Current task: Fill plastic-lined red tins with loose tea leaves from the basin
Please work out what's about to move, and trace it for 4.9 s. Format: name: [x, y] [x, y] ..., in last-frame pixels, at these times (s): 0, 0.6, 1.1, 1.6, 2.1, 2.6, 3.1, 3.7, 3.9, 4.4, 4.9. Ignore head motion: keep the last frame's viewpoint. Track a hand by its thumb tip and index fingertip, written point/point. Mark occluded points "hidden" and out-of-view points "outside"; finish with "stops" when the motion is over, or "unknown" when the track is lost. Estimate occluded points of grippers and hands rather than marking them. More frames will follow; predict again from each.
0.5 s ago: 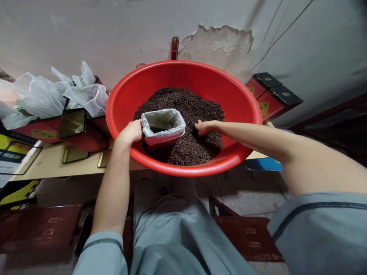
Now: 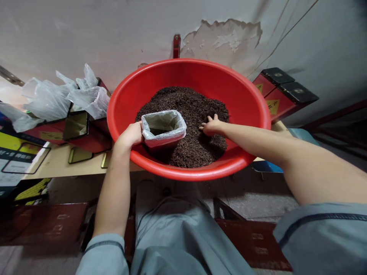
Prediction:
red tin with plastic liner: [163, 130] [167, 131] [166, 131] [164, 130] [168, 131] [168, 129] [164, 130] [166, 122] [162, 129] [161, 134] [161, 133]
left hand: [145, 135]/[151, 129] [147, 135]/[153, 130] [146, 134]/[152, 131] [146, 137]/[151, 132] [144, 138]/[151, 132] [144, 138]/[151, 132] [143, 131]/[147, 129] [154, 93]/[156, 94] [150, 99]/[151, 104] [160, 111]/[162, 112] [151, 102]/[148, 109]

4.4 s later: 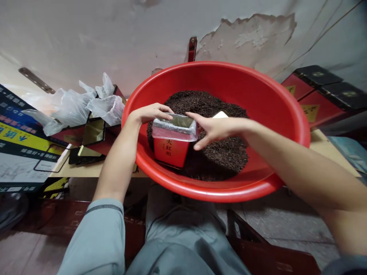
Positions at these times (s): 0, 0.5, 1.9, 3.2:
left hand: [174, 118]/[175, 119] [164, 107]/[161, 114] [158, 132]/[155, 130] [157, 128]/[158, 126]
right hand: [190, 145]/[183, 111] [177, 111]/[178, 98] [185, 120]/[183, 112] [180, 123]/[178, 119]

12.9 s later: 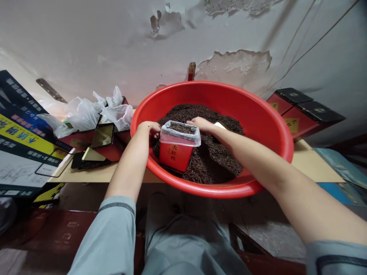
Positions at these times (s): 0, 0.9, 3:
red tin with plastic liner: [178, 147] [178, 144] [198, 116]
left hand: [162, 138]/[161, 135] [168, 120]/[170, 118] [187, 129]/[186, 107]

